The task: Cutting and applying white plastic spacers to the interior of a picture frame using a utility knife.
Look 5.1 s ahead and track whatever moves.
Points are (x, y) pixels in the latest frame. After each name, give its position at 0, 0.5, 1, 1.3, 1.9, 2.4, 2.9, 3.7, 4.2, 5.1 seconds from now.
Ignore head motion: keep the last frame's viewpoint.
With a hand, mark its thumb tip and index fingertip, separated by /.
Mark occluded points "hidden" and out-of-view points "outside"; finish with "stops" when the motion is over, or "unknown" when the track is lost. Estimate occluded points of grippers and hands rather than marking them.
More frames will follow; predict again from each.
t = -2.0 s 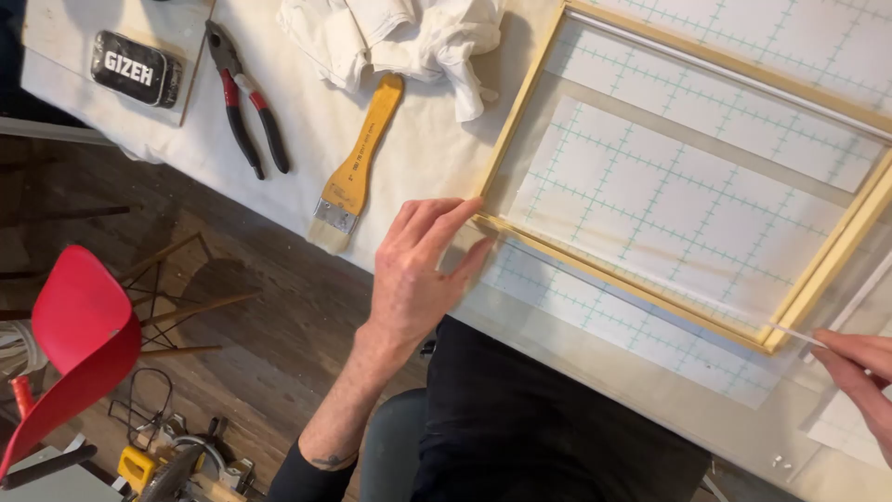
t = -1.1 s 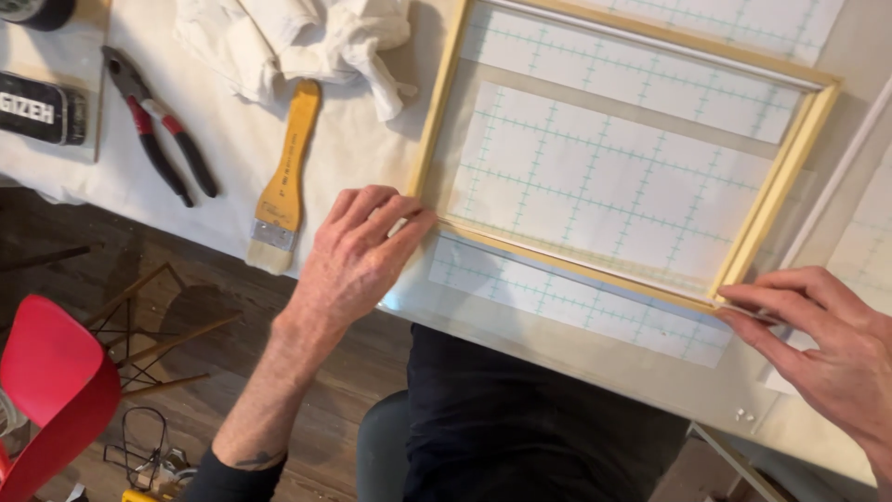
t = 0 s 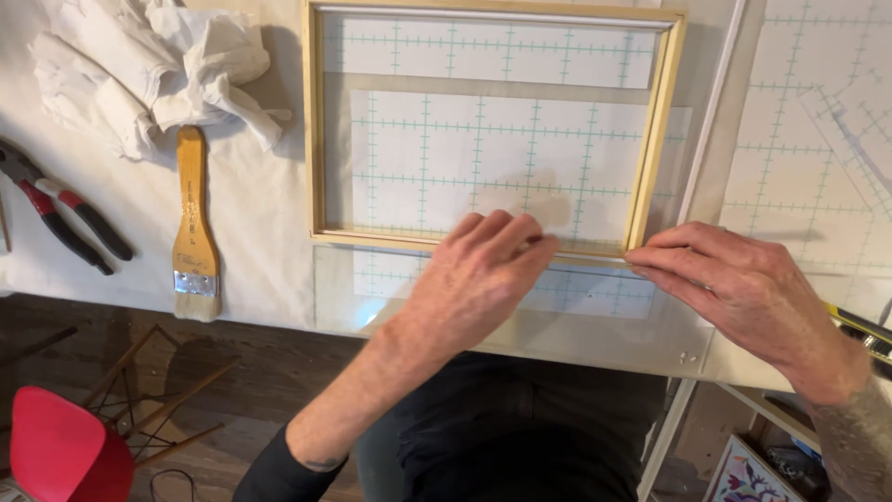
white plastic spacer strip: (578, 255) (473, 246) (460, 257) (511, 258) (611, 260) (652, 268) (638, 274) (629, 264) (644, 263) (638, 261)
yellow and black utility knife: (864, 332) (864, 332) (864, 332) (864, 332) (864, 332) (864, 332) (889, 408) (796, 416) (664, 344) (650, 333)
left hand: (533, 262)/(542, 243) (581, 278)/(591, 265) (563, 278)/(578, 263) (429, 255)/(441, 237) (570, 273)/(577, 262) (590, 271)/(608, 262) (586, 268)/(601, 263) (578, 267)/(594, 262) (578, 272)/(606, 256) (579, 275)/(604, 256)
right hand: (648, 284)/(634, 255) (660, 286)/(649, 258) (644, 288)/(630, 259) (645, 273)/(633, 251) (650, 281)/(637, 254) (798, 372)/(825, 355) (849, 413)/(891, 375) (815, 474)/(766, 431) (605, 376)/(624, 371) (601, 366)/(612, 354)

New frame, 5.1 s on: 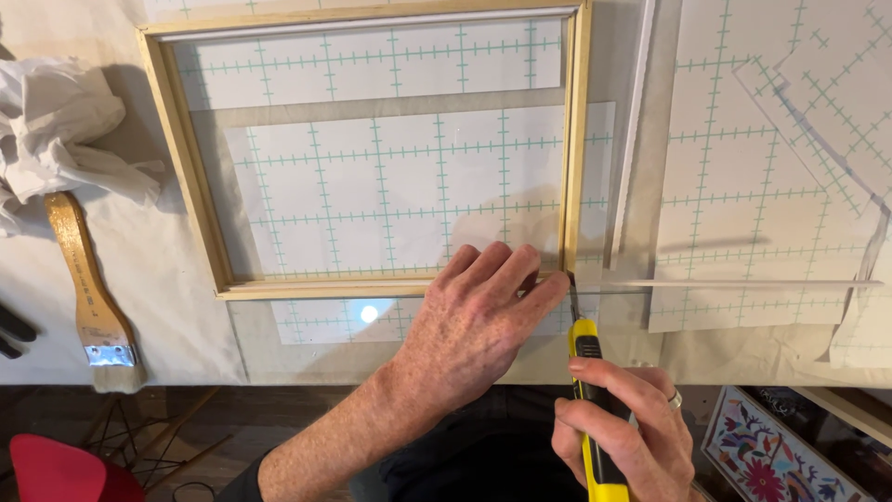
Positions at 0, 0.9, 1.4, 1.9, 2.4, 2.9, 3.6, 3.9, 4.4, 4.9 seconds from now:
white plastic spacer strip: (588, 283) (586, 284) (587, 284) (616, 371) (589, 388) (586, 385) (580, 378) (579, 379) stops
yellow and black utility knife: (594, 404) (596, 410) (599, 451) outside outside outside (621, 493) (613, 478) (604, 474) (605, 477)
left hand: (526, 306)/(549, 283) (526, 301)/(547, 280) (532, 296)/(549, 280) (561, 388)/(585, 373) (542, 410)/(569, 389) (550, 410)/(566, 392) (543, 406)/(567, 388) (544, 415)/(572, 386) stops
right hand: (563, 404)/(570, 398) (566, 410)/(575, 404) (564, 400)/(572, 403) outside outside/(683, 501) (607, 494)/(624, 465) (602, 491)/(618, 470) (592, 477)/(610, 455) (584, 478)/(600, 452) (583, 477)/(602, 449)

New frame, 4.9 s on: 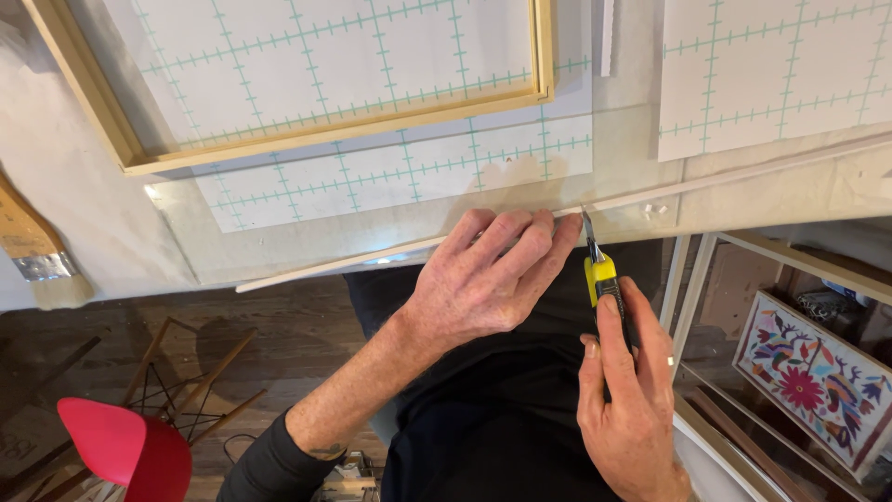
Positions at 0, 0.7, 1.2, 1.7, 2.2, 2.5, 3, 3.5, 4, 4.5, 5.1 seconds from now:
white plastic spacer strip: (566, 212) (574, 216) (569, 219) (569, 219) (567, 219) (566, 219) (398, 260) (398, 271) (401, 276) (399, 276) (471, 340)
yellow and black utility knife: (606, 293) (601, 285) (597, 287) (594, 284) (594, 282) (595, 280) (592, 279) (821, 215) outside (831, 106) (869, 154)
white plastic strip offcut: hidden hidden hidden hidden hidden hidden (765, 182) (733, 200) (818, 85) outside outside
left hand: (538, 263)/(566, 213) (538, 259)/(560, 220) (528, 259)/(550, 227) (526, 263)/(550, 227) (528, 252)/(548, 223) (526, 257)/(548, 224) (526, 259)/(548, 224) (527, 262)/(553, 232) (525, 263)/(554, 228) (517, 249)/(535, 225) (603, 360)/(615, 343)
right hand: (590, 341)/(608, 298) (589, 350)/(607, 289) (582, 350)/(608, 290) (582, 351)/(605, 286) (584, 343)/(605, 285) (584, 341)/(606, 283) (581, 341)/(606, 281) (781, 213)/(816, 171) (837, 108)/outside (751, 176)/(831, 102) (673, 247)/(678, 222)

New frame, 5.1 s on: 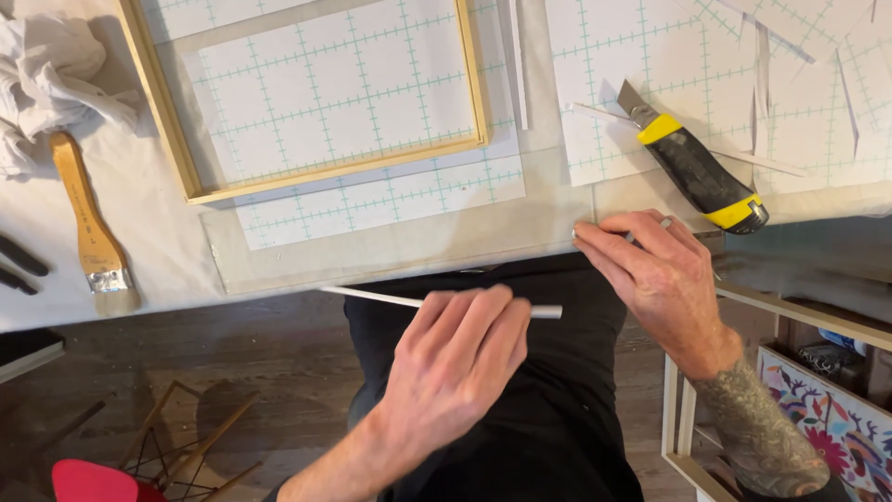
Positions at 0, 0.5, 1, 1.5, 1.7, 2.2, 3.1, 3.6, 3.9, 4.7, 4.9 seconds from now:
white plastic spacer strip: (418, 303) (461, 417) (438, 358) (447, 355) (439, 358) (350, 454) outside outside (272, 451) (288, 424) (288, 429)
small white plastic scraps: (574, 233) (575, 242) (590, 229) (582, 235) (578, 234) (423, 379) hidden hidden hidden hidden hidden
left hand: (519, 321)/(518, 300) (554, 446)/(563, 437) (525, 351)/(524, 343) (558, 331)/(545, 317) (551, 334)/(538, 322) (446, 452)/(429, 451) (345, 500)/outside (296, 496)/(291, 490) (271, 467)/(280, 441) (278, 453)/(313, 434) (277, 456)/(310, 425)
right hand: (585, 250)/(582, 229) (586, 250)/(584, 239) (601, 233)/(606, 224) (594, 240)/(594, 232) (592, 235)/(593, 233) (424, 386)/(420, 378) (311, 292)/(317, 291) (298, 331)/(302, 333) (278, 428)/(273, 427) (288, 426)/(288, 410) (297, 439)/(282, 414)

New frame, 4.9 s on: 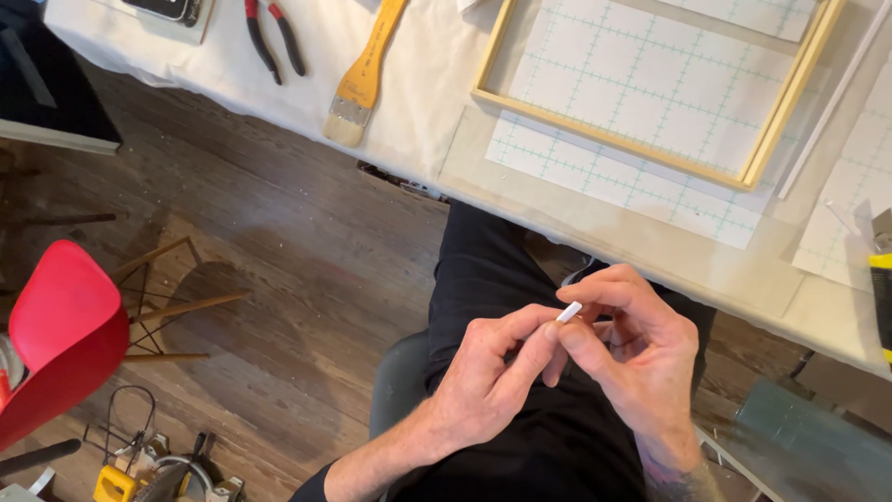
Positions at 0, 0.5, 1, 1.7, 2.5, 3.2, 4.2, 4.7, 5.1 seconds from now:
white plastic spacer strip: (567, 314) (559, 312) (556, 299) (557, 295) (566, 306) (577, 316) (612, 301) (608, 307) (605, 308)
yellow and black utility knife: (884, 286) (884, 286) (884, 286) hidden hidden hidden hidden (650, 389) (643, 377)
left hand: (554, 329)/(584, 324) (556, 318)/(559, 276) (554, 308)/(558, 270) (552, 311)/(566, 282) (557, 329)/(569, 282) (569, 339)/(588, 292) (598, 310)/(640, 308) (593, 316)/(638, 303) (595, 319)/(633, 304)
right hand: (565, 328)/(570, 298) (568, 312)/(574, 304) (579, 299)/(568, 291) (574, 295)/(582, 276) (580, 308)/(597, 297) (599, 325)/(598, 304) unknown

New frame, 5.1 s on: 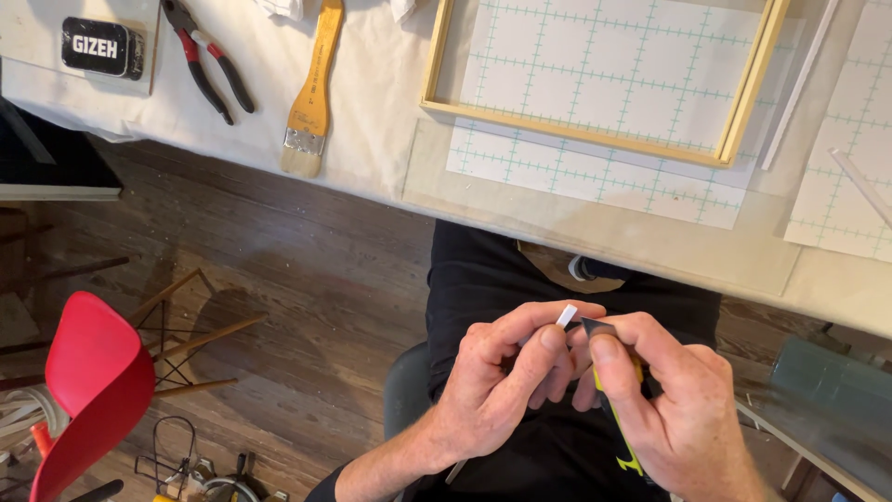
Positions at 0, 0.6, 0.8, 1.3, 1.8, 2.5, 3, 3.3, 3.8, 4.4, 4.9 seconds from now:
white plastic spacer strip: (564, 318) (562, 320) (559, 322) (556, 324) (560, 329) (560, 327) (560, 326) (556, 325) (542, 320) stops
yellow and black utility knife: (619, 379) (622, 371) (623, 371) (623, 375) (633, 375) (634, 372) (629, 371) (629, 371) (626, 359) (612, 353) (622, 350)
left hand: (554, 331)/(594, 310) (554, 335)/(589, 307) (552, 336)/(587, 308) (552, 338)/(577, 305) (552, 341)/(582, 312) (549, 338)/(583, 312) (550, 337)/(583, 309) (549, 338)/(578, 307) (541, 334)/(549, 280) stops
right hand: (595, 339)/(586, 339) (590, 336)/(581, 336) (588, 334)/(579, 337) (582, 338)/(587, 321) (589, 346)/(586, 331) (590, 345)/(585, 336) (586, 343)/(582, 330) (584, 349)/(585, 339) (560, 317)/(570, 304) (559, 314)/(573, 306) (559, 308)/(570, 299)

